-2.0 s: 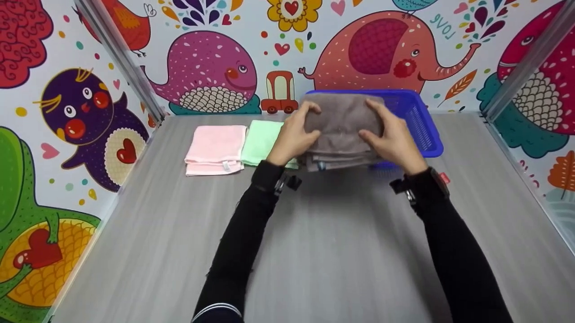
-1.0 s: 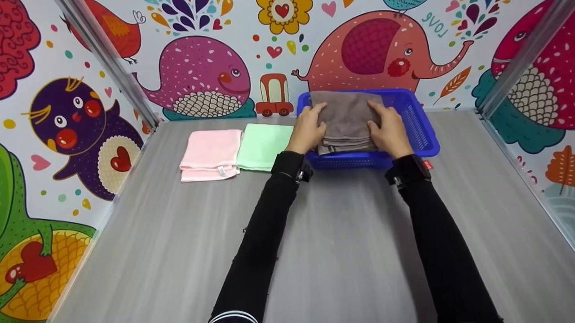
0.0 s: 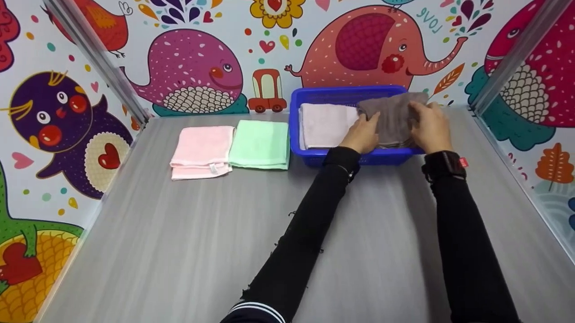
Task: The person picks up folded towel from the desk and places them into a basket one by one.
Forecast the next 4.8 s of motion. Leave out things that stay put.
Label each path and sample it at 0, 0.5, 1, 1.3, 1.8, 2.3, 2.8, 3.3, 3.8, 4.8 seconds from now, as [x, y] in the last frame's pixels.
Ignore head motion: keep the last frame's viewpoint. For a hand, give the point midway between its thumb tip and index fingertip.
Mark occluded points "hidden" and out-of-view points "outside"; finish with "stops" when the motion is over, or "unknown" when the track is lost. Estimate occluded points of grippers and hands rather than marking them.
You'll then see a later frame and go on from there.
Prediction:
gray-brown folded towel: [393, 119] [380, 127] [377, 128] [379, 128] [377, 127] [378, 130] stops
mint green folded towel: [261, 144] [261, 144] [261, 144] [261, 144] [261, 144] [261, 144] [261, 144] [260, 147] [262, 177] [308, 204]
left hand: [378, 124] [368, 140] [370, 137] [371, 139] [372, 137] [358, 135] [251, 148] [263, 164] [267, 197] [313, 231]
right hand: [412, 115] [392, 135] [391, 134] [389, 138] [387, 136] [395, 122] [405, 130] [405, 131] stops

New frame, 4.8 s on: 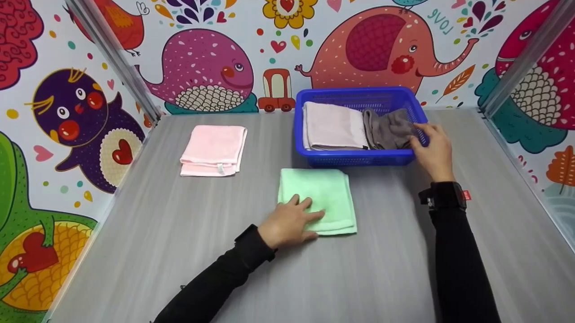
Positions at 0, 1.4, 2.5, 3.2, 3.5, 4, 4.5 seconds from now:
mint green folded towel: [317, 201] [333, 200] [332, 204] [350, 146] [373, 123] [393, 118] [387, 124]
left hand: [321, 228] [315, 206] [316, 209] [328, 154] [354, 129] [376, 125] [371, 136]
right hand: [412, 135] [357, 198] [351, 202] [372, 148] [395, 122] [414, 119] [409, 132]

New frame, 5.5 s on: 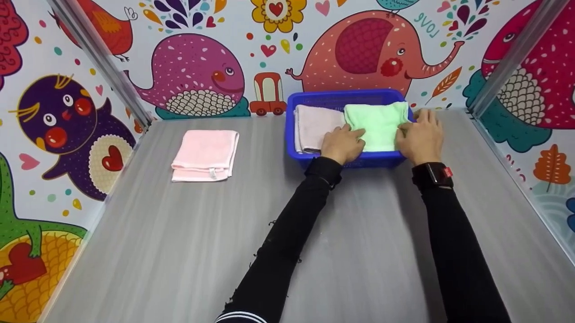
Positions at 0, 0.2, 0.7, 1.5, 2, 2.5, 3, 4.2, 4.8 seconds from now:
mint green folded towel: [376, 126] [374, 125] [390, 126] stops
pink folded towel: [206, 155] [206, 155] [206, 155] [225, 155] [258, 153] [262, 177] [267, 202] [307, 208] [305, 210]
left hand: [364, 137] [361, 135] [313, 118] [225, 155] [255, 155] [258, 180] [258, 202] [288, 205] [289, 212]
right hand: [401, 130] [388, 131] [376, 146] [376, 146] [376, 147] [376, 147] [377, 146] [324, 193] [317, 202]

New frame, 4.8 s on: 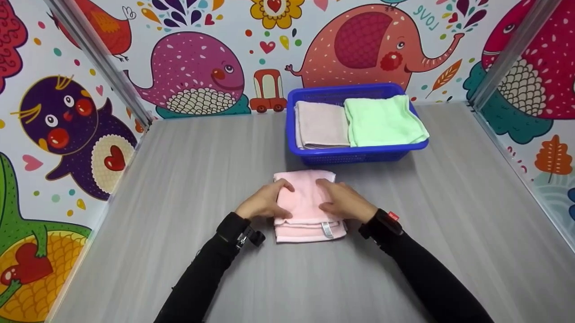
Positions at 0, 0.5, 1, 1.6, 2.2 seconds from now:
pink folded towel: [307, 205] [318, 188] [357, 128] [380, 117] hidden
left hand: [292, 208] [302, 195] [336, 134] [359, 117] unknown
right hand: [319, 198] [330, 176] [374, 118] [399, 112] unknown

